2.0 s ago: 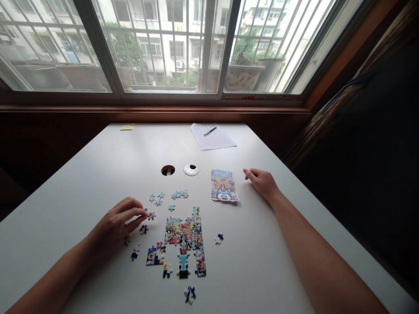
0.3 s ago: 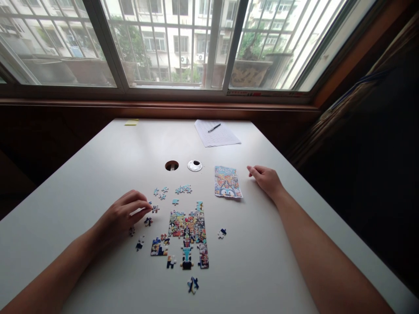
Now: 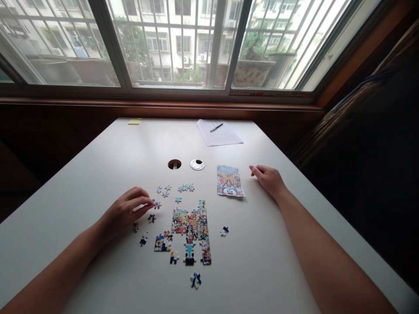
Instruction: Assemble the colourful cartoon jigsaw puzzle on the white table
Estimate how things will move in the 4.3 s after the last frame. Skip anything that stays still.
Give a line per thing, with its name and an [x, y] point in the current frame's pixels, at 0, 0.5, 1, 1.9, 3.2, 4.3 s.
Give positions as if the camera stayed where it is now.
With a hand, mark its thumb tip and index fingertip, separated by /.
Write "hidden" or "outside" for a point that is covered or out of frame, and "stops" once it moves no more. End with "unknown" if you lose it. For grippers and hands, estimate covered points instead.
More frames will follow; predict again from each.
blue and orange puzzle corner section: [162, 243] [162, 243] [162, 243] [162, 243] [163, 244] [173, 254]
navy, orange and white edge piece: [174, 257] [174, 257] [174, 257] [174, 257] [159, 273] [160, 273]
left hand: [149, 205]/[154, 205] [150, 204]/[153, 204] [149, 203]/[152, 203] [147, 195]/[148, 195] stops

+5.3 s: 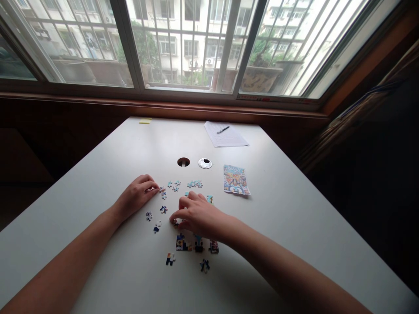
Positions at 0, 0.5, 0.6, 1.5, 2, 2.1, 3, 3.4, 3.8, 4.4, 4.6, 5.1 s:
pink multicoloured puzzle piece: [164, 196] [164, 196] [164, 196] [161, 203] [154, 207] stops
left hand: [158, 189]/[159, 190] [158, 190]/[159, 190] [158, 190]/[159, 191] [160, 199]/[162, 201] [152, 200]/[153, 201] [154, 197]/[156, 198] [144, 175]/[138, 186] [133, 172]/[127, 181] [130, 170]/[126, 175] [132, 171]/[129, 175] [135, 172]/[133, 175] [136, 172]/[134, 176]
right hand: [177, 227]/[172, 222] [192, 221]/[185, 214] [205, 218]/[197, 212] [251, 203]/[243, 199] stops

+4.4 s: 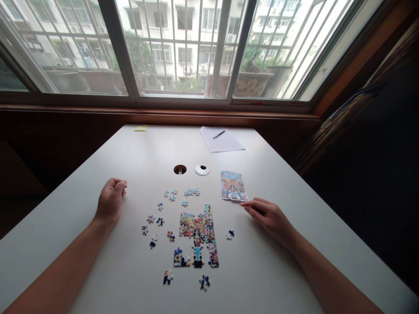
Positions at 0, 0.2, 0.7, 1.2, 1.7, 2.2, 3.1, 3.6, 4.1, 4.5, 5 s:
joined light blue puzzle pieces: [192, 193] [192, 193] [192, 193] [192, 193] [192, 193] [192, 193] [192, 192] [196, 196] [195, 198] [195, 199] [193, 201]
turquoise puzzle piece: [185, 204] [185, 204] [185, 204] [185, 204] [185, 204] [185, 204] [185, 204] [185, 204] [185, 203] [181, 198] [182, 196]
left hand: [127, 182]/[124, 186] [130, 182]/[128, 186] [132, 182]/[129, 187] [131, 183]/[129, 188] [133, 183]/[131, 188] [137, 184]/[134, 188] [139, 185]/[136, 189] [150, 196]/[154, 194] [167, 204]/[184, 203] [169, 201]/[181, 197] [173, 201]/[182, 196]
right hand: [247, 208]/[241, 207] [247, 208]/[241, 207] [247, 209]/[241, 208] [248, 211]/[241, 209] [249, 211]/[241, 208] [245, 212]/[234, 208] [198, 195]/[195, 190] [203, 200]/[201, 194] [202, 203]/[199, 196] [201, 204]/[199, 197] [202, 200]/[194, 194]

